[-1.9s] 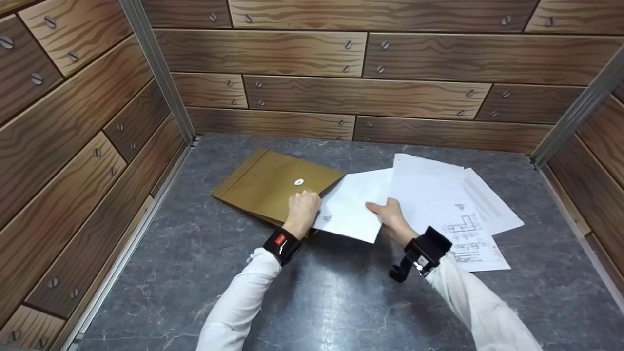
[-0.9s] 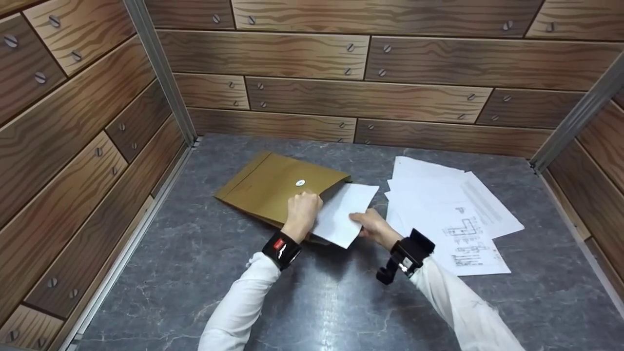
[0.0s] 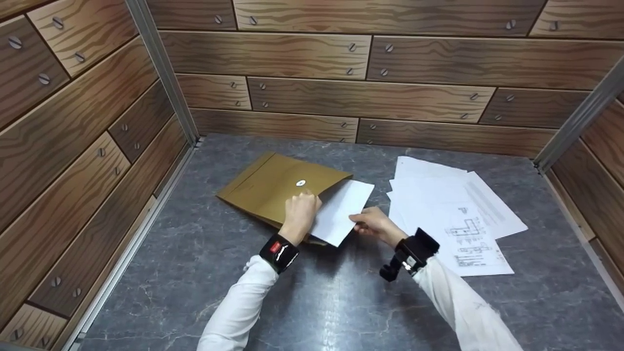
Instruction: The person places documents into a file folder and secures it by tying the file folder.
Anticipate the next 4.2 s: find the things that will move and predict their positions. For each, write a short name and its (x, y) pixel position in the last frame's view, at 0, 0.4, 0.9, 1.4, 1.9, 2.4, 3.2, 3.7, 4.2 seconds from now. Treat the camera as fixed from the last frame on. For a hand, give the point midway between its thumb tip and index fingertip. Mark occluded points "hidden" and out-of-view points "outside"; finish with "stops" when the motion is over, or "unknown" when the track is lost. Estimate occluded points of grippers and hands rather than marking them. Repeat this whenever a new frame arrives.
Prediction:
white sheet with diagram: (335, 208) (333, 208) (330, 205) (328, 204) (326, 205) (321, 204) hidden hidden hidden
left hand: (322, 204) (322, 205) (323, 205) (323, 205) (320, 206) (314, 210) (319, 217) (322, 216) (335, 217)
right hand: (359, 223) (356, 224) (344, 220) (335, 219) (342, 218) (360, 221) (440, 209) (477, 216) (479, 228)

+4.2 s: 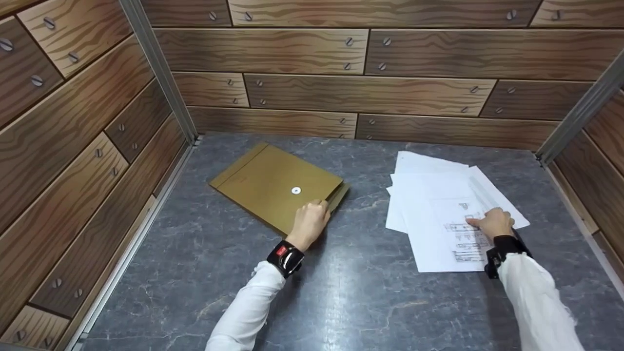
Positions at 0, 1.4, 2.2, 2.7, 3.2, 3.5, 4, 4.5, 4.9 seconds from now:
white sheet with diagram: (443, 218) (375, 199) (366, 206) (361, 216) (377, 226) (376, 228) (382, 231) (382, 232) (387, 221)
left hand: (335, 214) (353, 202) (349, 214) (344, 224) (358, 232) (358, 234) (360, 236) (362, 238) (337, 221)
right hand: (480, 223) (413, 203) (401, 209) (411, 182) (381, 168) (379, 174) (392, 192) (403, 194) (422, 196)

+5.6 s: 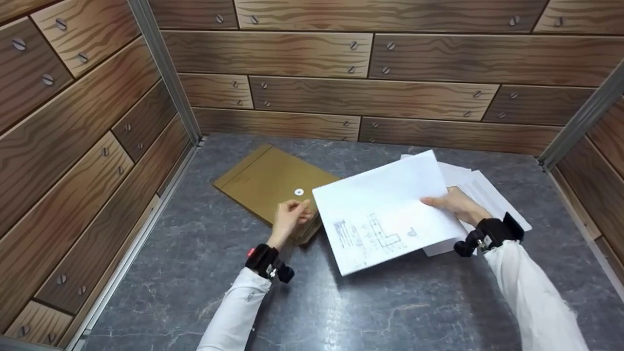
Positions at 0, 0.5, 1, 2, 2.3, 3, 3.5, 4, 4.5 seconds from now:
white sheet with diagram: (384, 212) (391, 199) (388, 198) (395, 197) (397, 197) (382, 201) (365, 201) (347, 207) (350, 207)
right hand: (431, 205) (436, 206) (433, 207) (448, 207) (449, 206) (430, 211) (404, 213) (375, 213) (390, 215)

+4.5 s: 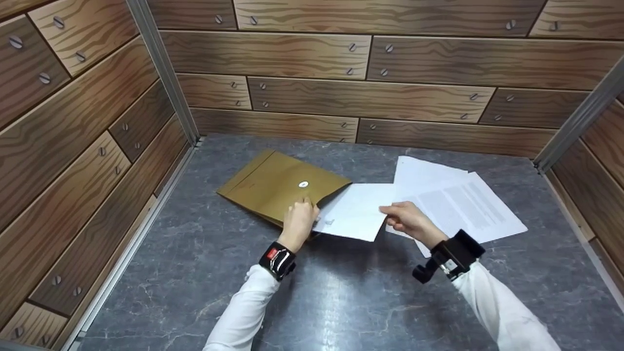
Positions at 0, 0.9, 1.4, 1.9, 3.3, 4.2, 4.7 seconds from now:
white sheet with diagram: (348, 208) (333, 208) (333, 206) (329, 204) hidden hidden hidden
white sheet with printed text: (460, 210) (460, 210) (460, 210) (460, 210) (460, 210) (456, 207) (442, 209)
left hand: (321, 209) (321, 208) (323, 204) (321, 207) (319, 222) (344, 225) (351, 226)
right hand: (388, 216) (354, 216) (347, 224) (342, 220) (408, 214) (415, 228) (411, 220)

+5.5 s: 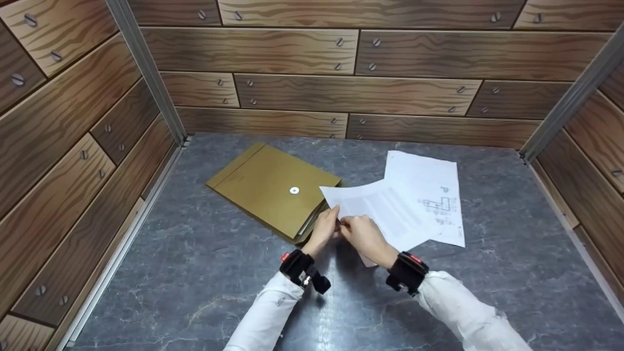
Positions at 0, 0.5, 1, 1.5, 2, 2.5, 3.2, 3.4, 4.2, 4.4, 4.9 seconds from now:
white sheet with printed text: (380, 216) (365, 216) (357, 209) (360, 217) (356, 220) (359, 221) (388, 205) (392, 206) (395, 210) (397, 213) (382, 208)
left hand: (348, 217) (334, 214) (320, 206) (320, 205) (323, 215) (323, 214) (315, 207) stops
right hand: (350, 230) (369, 216) (414, 200) (413, 207) (407, 210) (401, 215) (431, 212) (436, 212) (437, 213) (441, 215) (425, 211)

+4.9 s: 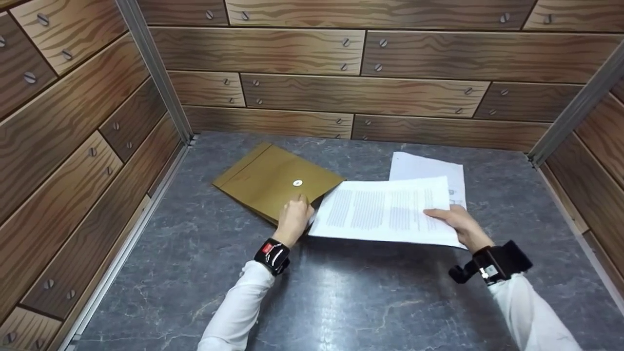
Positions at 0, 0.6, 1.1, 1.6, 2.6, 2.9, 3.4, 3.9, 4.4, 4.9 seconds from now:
white sheet with printed text: (386, 210) (374, 207) (372, 206) (365, 211) (339, 208) (337, 206) (331, 202) (331, 205) (325, 201) (324, 199)
right hand: (430, 213) (418, 212) (420, 211) (408, 215) (372, 217) (369, 216) (352, 210) (346, 223) (336, 216) (343, 210)

